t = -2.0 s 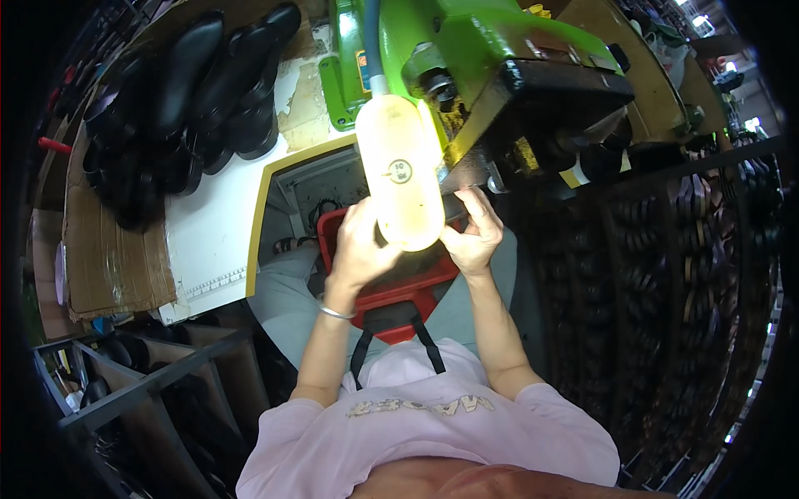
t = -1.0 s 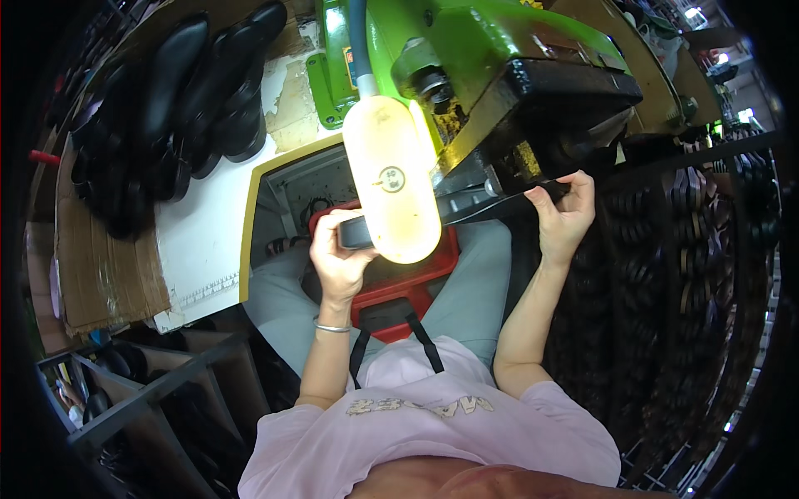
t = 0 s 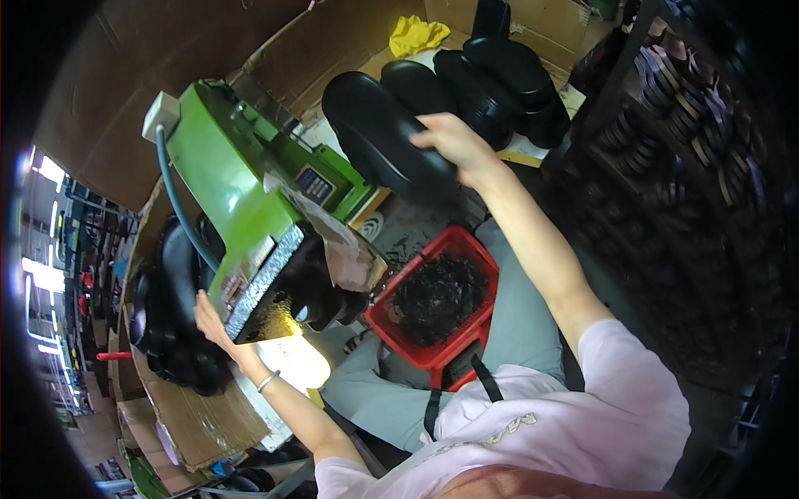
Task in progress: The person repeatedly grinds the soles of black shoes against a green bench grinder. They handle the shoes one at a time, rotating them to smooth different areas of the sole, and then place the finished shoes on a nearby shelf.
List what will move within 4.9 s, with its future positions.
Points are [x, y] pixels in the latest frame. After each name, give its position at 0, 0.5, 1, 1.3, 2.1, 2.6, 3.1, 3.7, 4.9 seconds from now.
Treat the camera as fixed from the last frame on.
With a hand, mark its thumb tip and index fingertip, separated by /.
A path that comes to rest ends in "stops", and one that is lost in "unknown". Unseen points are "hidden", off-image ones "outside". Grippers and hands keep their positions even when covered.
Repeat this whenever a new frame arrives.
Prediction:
black shoe sole: [387, 135] [362, 129] hidden hidden hidden hidden hidden hidden hidden
black shoe sole: [213, 282] [206, 336] [421, 293] [408, 291] [404, 292] [434, 274] [431, 266] [372, 328] [399, 314]
left hand: [236, 304]/[208, 293] [219, 392]/[201, 388] [398, 352]/[372, 340] [386, 344]/[359, 335] [399, 297]/[385, 286] [419, 285]/[404, 284] [388, 312]/[368, 310] [345, 372]/[330, 372] [390, 336]/[373, 328]
right hand: [413, 142]/[399, 140] [381, 106]/[389, 102] [468, 248]/[475, 194] [450, 243]/[462, 189] [398, 291]/[406, 254] [460, 250]/[460, 225] [481, 223]/[506, 169] [434, 279]/[432, 243] [416, 290]/[412, 247]

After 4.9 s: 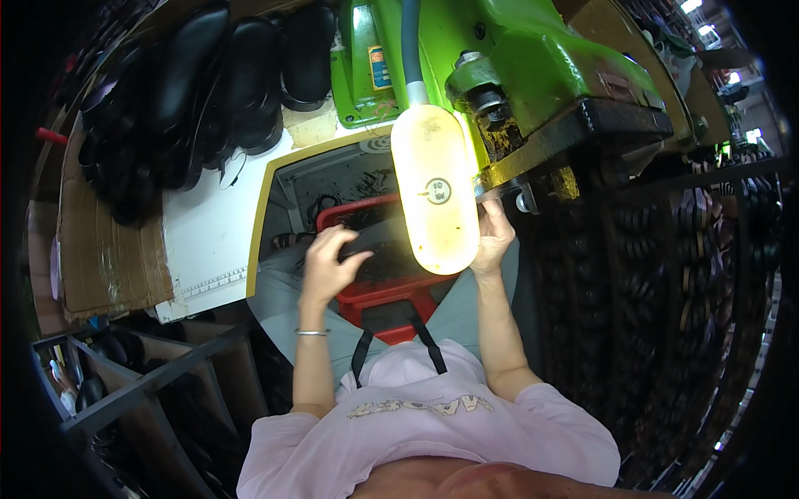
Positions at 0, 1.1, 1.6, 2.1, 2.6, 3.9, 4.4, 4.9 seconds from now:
black shoe sole: [406, 237] [459, 220] [479, 273] [579, 81] [567, 74] stops
black shoe sole: [306, 56] [306, 56] [306, 56] [294, 139] [294, 270] [383, 230] [437, 215] [444, 219]
left hand: [366, 255]/[354, 237] [378, 255]/[349, 230] [417, 310]/[431, 294] [281, 150]/[282, 131] [283, 302]/[274, 292] [324, 268]/[300, 244] [430, 229]/[423, 208] [447, 228]/[428, 211]
right hand: [444, 223]/[471, 182] [514, 208]/[548, 194] [480, 304]/[482, 261] [581, 91]/[579, 81] [489, 191]/[491, 171] [443, 221]/[487, 178] [438, 222]/[471, 198] [471, 225]/[478, 203]

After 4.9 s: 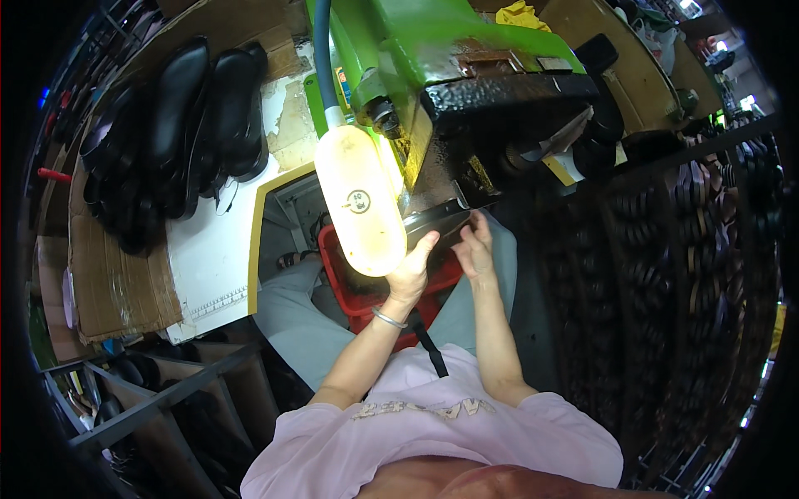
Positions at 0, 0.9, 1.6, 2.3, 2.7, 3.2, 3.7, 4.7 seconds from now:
black shoe sole: [431, 225] [388, 240] [427, 221] [463, 215] [385, 239] [435, 220] [451, 218] [592, 118]
left hand: [433, 233]/[414, 218] [335, 268]/[310, 259] [432, 239]/[403, 219] [404, 253]/[374, 222] [334, 288]/[305, 264] [448, 243]/[404, 201] [362, 255]/[326, 218] [457, 295]/[465, 285]
right hand: [462, 227]/[469, 205] [460, 233]/[487, 196] [440, 226]/[454, 194] [532, 200]/[563, 186] [452, 221]/[491, 173] [480, 219]/[472, 193] [478, 217]/[531, 177] [603, 144]/[591, 138]

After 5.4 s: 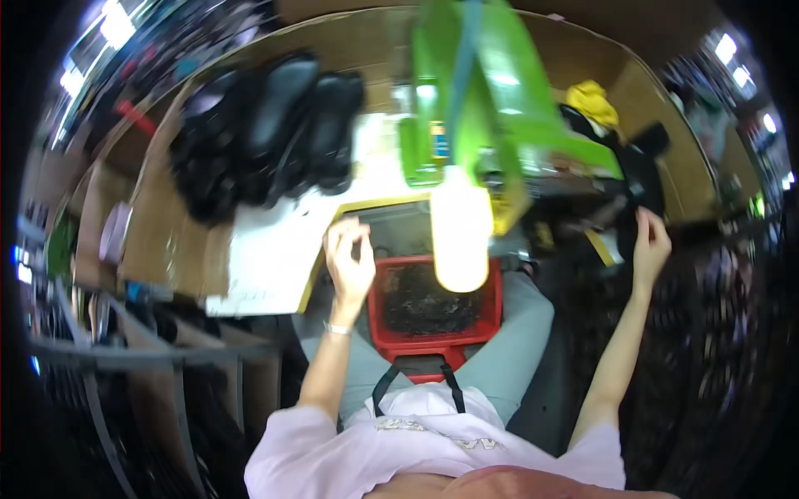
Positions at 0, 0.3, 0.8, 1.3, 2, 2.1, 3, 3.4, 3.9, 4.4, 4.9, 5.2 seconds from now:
black shoe sole: [330, 127] [294, 141] [267, 229] [483, 284] [424, 271] [418, 269] [478, 266] [493, 261] [430, 279] [446, 273] [467, 269] [429, 273]
left hand: [369, 255]/[367, 249] [305, 175]/[306, 156] [286, 275]/[264, 259] [438, 321]/[418, 285] [373, 298]/[352, 277] [366, 294]/[349, 274] [467, 279]/[452, 266] [446, 283]/[433, 258] [367, 303]/[347, 291] [411, 290]/[395, 281] [413, 291]/[409, 279] [394, 291]/[382, 276]
right hand: [634, 200]/[629, 199] [533, 257]/[532, 255] [476, 296]/[474, 288] [532, 279]/[563, 242] [473, 268]/[506, 232] [462, 270]/[498, 238] [499, 265]/[514, 244] [552, 255]/[587, 233] [496, 283]/[527, 250] [479, 283]/[510, 255] [496, 276]/[525, 244] [462, 281]/[486, 252]

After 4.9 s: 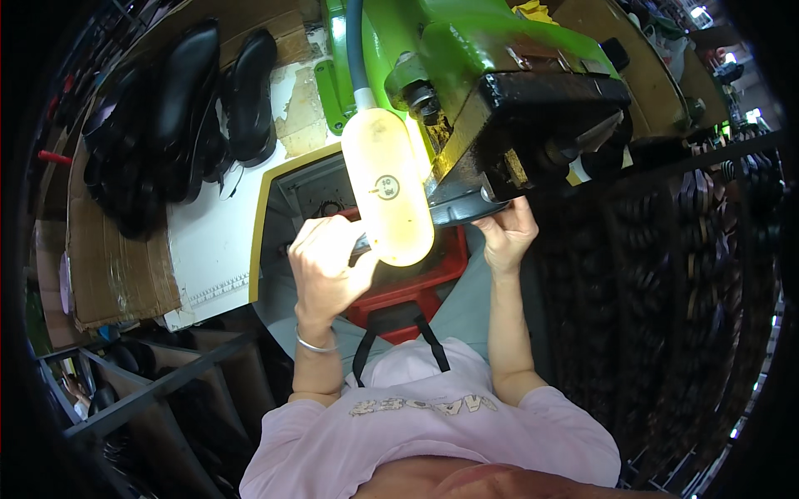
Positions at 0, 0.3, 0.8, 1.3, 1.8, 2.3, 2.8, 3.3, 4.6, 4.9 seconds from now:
black shoe sole: hidden hidden hidden hidden [564, 93] [564, 93] [562, 96] [553, 111] hidden hidden
black shoe sole: [437, 216] [389, 227] [434, 213] [469, 209] [430, 243] [634, 124] [600, 103] [588, 118] [777, 301] [770, 297]
tall double stack of black soles: hidden hidden hidden hidden [590, 120] [590, 120] [580, 116] [574, 134] [762, 288] [759, 287]
left hand: [375, 246]/[368, 233] [354, 247]/[338, 232] [435, 228]/[408, 211] [414, 246]/[385, 215] [382, 323]/[374, 318] [540, 150]/[531, 140] [562, 72]/[552, 86] [556, 103]/[544, 107] unknown
right hand: [467, 216]/[497, 179] [429, 226]/[454, 191] [450, 205]/[452, 184] [540, 194]/[567, 181] [476, 241]/[505, 199] [647, 147]/[649, 126] [634, 116]/[612, 126] [618, 146]/[611, 139] [776, 314]/[771, 294] [775, 307]/[765, 290]

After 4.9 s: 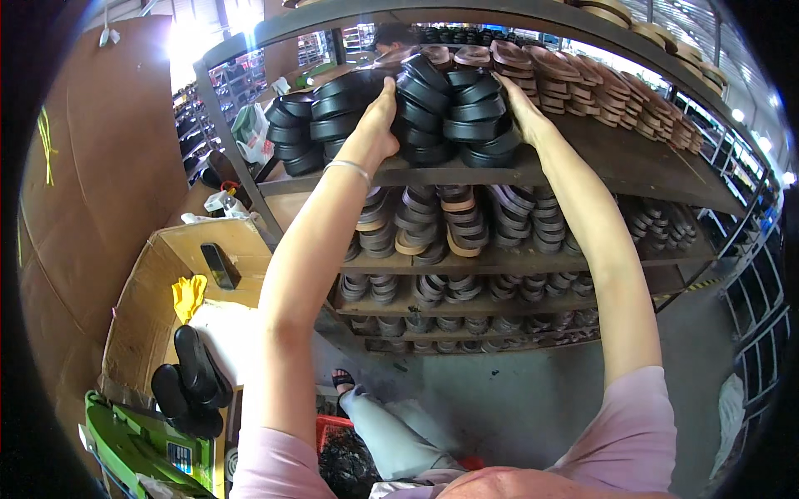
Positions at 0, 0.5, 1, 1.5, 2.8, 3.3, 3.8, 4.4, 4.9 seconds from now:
black shoe sole: [180, 399] [180, 399] [179, 395] [244, 423] hidden hidden hidden hidden hidden
black shoe sole: [196, 363] [196, 363] [199, 361] [270, 383] hidden hidden hidden hidden hidden
black shoe sole: hidden hidden hidden hidden hidden hidden hidden outside [266, 487]
tall double stack of black soles: [454, 115] [436, 112] [436, 112] [436, 112] [436, 112] hidden hidden hidden hidden
short double stack of black soles: [192, 387] [192, 387] [193, 383] [259, 407] [549, 115] hidden hidden hidden hidden
left hand: [385, 80]/[410, 98] [208, 410]/[198, 408] [166, 409]/[180, 397] [240, 450]/[240, 419] [525, 220]/[506, 185] outside unknown
right hand: [488, 73]/[472, 89] [473, 145]/[481, 126] [191, 364]/[204, 343] [301, 415]/[290, 364] [594, 107]/[586, 104] [378, 341]/[382, 326] [267, 403]/[265, 392] outside/[273, 481] [251, 479]/[237, 425]

